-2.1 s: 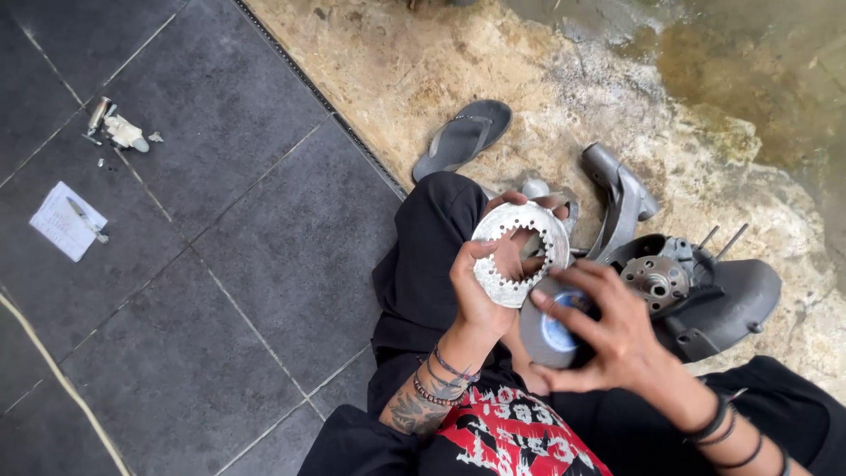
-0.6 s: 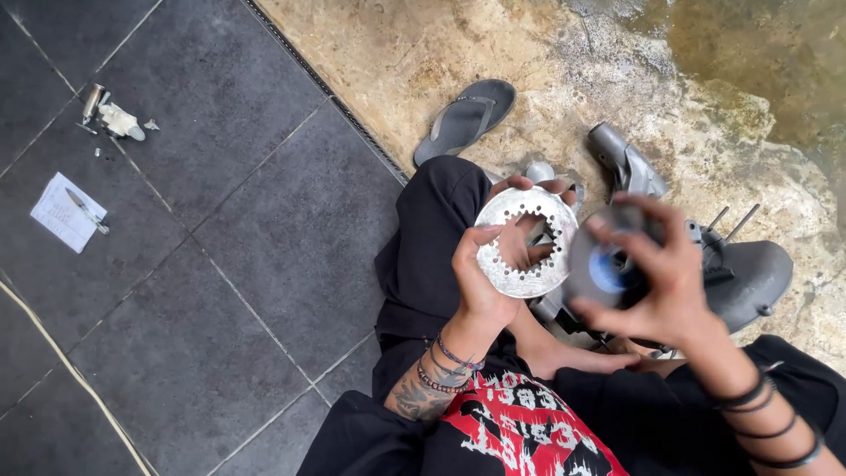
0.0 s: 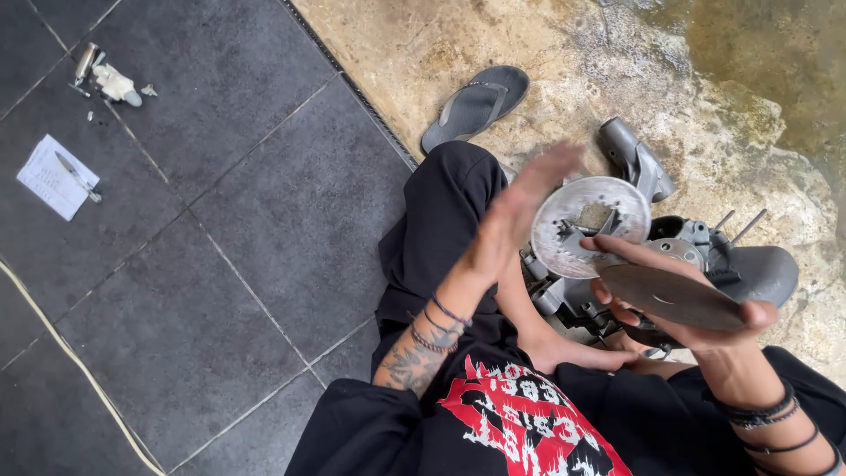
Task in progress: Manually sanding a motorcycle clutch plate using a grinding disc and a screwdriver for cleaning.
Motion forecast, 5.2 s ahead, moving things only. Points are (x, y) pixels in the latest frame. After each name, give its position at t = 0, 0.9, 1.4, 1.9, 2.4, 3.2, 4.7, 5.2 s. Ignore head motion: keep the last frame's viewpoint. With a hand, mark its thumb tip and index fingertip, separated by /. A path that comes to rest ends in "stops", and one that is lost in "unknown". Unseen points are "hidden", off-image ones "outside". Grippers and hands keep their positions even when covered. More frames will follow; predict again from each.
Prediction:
silver perforated clutch plate: (591, 227) (578, 178) (559, 180) (554, 167) (571, 232) (565, 223) (676, 233) (733, 263)
grinding disc with blue label: (668, 299) (631, 224) (590, 211) (585, 198) (621, 301) (810, 336) (808, 322) (808, 322)
screwdriver with yellow and clear handle: hidden (213, 27) (246, 87) (318, 109) (521, 220) (568, 263) (676, 395) (696, 404)
left hand: (510, 192)/(564, 143) (279, 86)/(254, 61) (238, 72)/(209, 56) (329, 89)/(336, 74) (551, 226)/(559, 193) (562, 216)/(557, 208) (643, 234)/(678, 176) (684, 256)/(750, 222)
right hand: (750, 302)/(597, 241) (673, 207)/(593, 192) (628, 191)/(570, 191) (633, 190)/(566, 180) (691, 338)/(567, 252) (753, 293)/outside (635, 405)/(635, 384) (646, 416)/(677, 391)

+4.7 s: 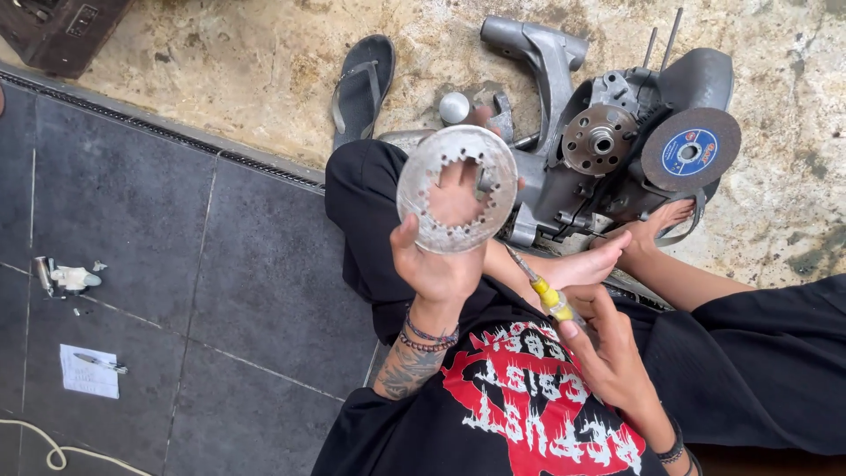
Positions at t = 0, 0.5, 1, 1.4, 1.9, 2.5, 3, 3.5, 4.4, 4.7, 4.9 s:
silver perforated clutch plate: (457, 189) (474, 219) (462, 224) (462, 228) (463, 242) (506, 227) (505, 231) (521, 233) (509, 223) (536, 244) (562, 259)
screwdriver with yellow and clear handle: (563, 315) (579, 316) (560, 315) (559, 318) (558, 320) (584, 314) (554, 328) (546, 320) (634, 297) (783, 247) (780, 247)
left hand: (415, 222)/(436, 128) (427, 244)/(471, 168) (421, 256)/(460, 180) (416, 263)/(455, 187) (423, 288)/(450, 210) (466, 197)/(527, 162) (485, 200)/(530, 172) (492, 205)/(539, 173) (455, 190)/(536, 142) (492, 235)/(548, 170) (524, 257)/(575, 180)
right hand: (561, 324)/(559, 301) (576, 328)/(588, 293) (569, 335)/(562, 299) (566, 340)/(559, 306) (560, 343)/(555, 309) (590, 333)/(570, 309) (570, 344)/(550, 317) (560, 341)/(544, 308) (651, 300)/(627, 266) outside/(833, 231) outside/(815, 249)

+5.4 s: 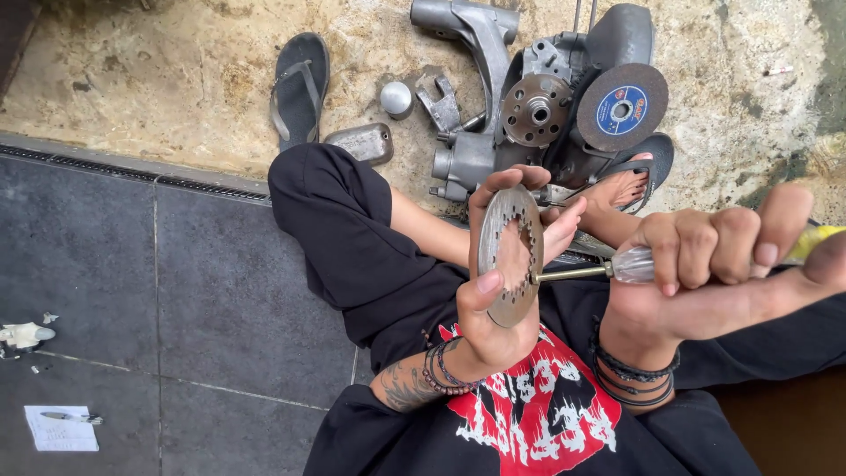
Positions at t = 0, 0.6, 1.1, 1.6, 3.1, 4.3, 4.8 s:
silver perforated clutch plate: (510, 255) (500, 249) (504, 247) (508, 248) (402, 216) (358, 208) (372, 206)
screwdriver with yellow and clear handle: (740, 251) (704, 205) (706, 215) (674, 202) (537, 240) (542, 238) (556, 230)
left hand: (500, 286)/(514, 170) (463, 259)/(502, 167) (469, 256)/(508, 164) (472, 255)/(516, 166) (335, 245)/(375, 150) (301, 224)/(325, 148) (313, 219)/(339, 144)
right hand: outside/(770, 256) (751, 201)/(722, 154) (739, 213)/(728, 163) (690, 193)/(673, 170) (530, 250)/(539, 203) (551, 259)/(557, 232) (570, 253)/(570, 233)

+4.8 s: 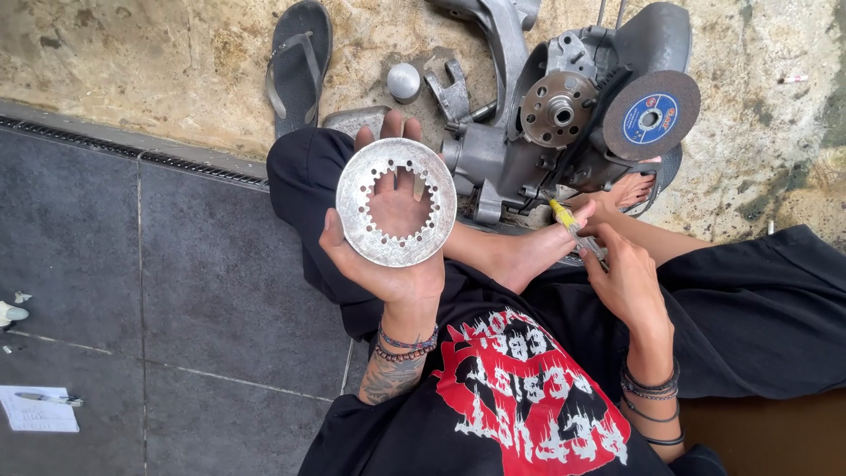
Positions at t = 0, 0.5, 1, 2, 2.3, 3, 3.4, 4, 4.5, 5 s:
silver perforated clutch plate: (397, 202) (424, 201) (411, 198) (409, 200) (410, 200) (440, 213) (364, 231) (302, 285) (319, 274) (349, 231)
grinding disc with blue label: (650, 118) (650, 118) (650, 118) (650, 118) (650, 118) (652, 124) outside outside outside outside
screwdriver with yellow and clear handle: (582, 235) (666, 217) (682, 219) (652, 192) (642, 193) (656, 212) stops
left hand: (334, 214)/(364, 130) (362, 200)/(404, 125) (349, 200)/(387, 123) (349, 200)/(385, 126) (348, 200)/(385, 126) (368, 220)/(417, 129) (293, 270)/(308, 141) (221, 340)/(220, 197) (236, 313)/(241, 188) (269, 255)/(289, 140)
right hand: (588, 258)/(590, 237) (742, 241)/(738, 238) (753, 271)/(751, 260) (676, 222)/(677, 219) (648, 223)/(653, 218) (672, 128)/(713, 110) outside unknown

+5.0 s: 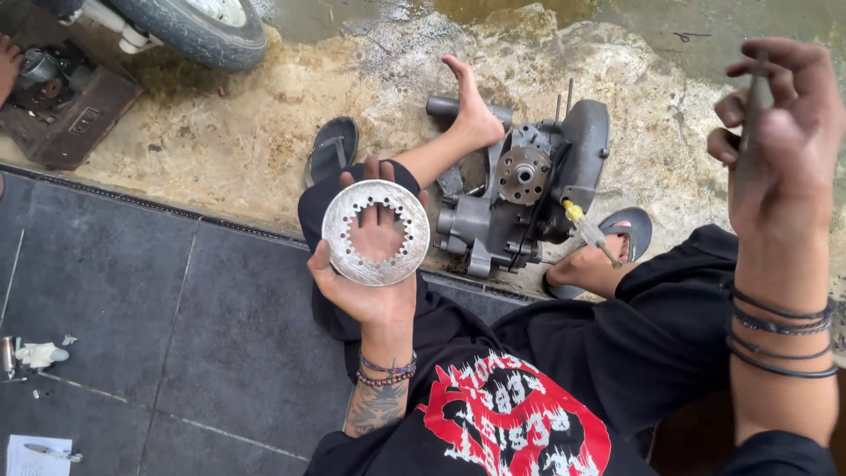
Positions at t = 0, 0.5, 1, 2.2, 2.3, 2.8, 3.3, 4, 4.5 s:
silver perforated clutch plate: (375, 233) (479, 185) (487, 180) (481, 166) (486, 168) (495, 172) (492, 170) (499, 173) (507, 174)
grinding disc with blue label: (753, 132) (572, 175) (549, 179) (554, 234) (572, 215) (589, 210) (569, 223) (581, 222) (593, 225)
left hand: (324, 242)/(344, 174) (430, 180)/(472, 117) (451, 178)/(472, 121) (424, 165)/(458, 123) (428, 166)/(460, 125) (433, 169)/(467, 128) (431, 169)/(466, 126) (441, 168)/(477, 127) (447, 168)/(485, 128)
right hand: (755, 124)/(760, 47) (556, 165)/(583, 103) (520, 227)/(529, 127) (537, 284)/(531, 212) (551, 265)/(547, 193) (558, 264)/(559, 192) (546, 278)/(546, 209) (564, 285)/(558, 204) (566, 278)/(566, 209)

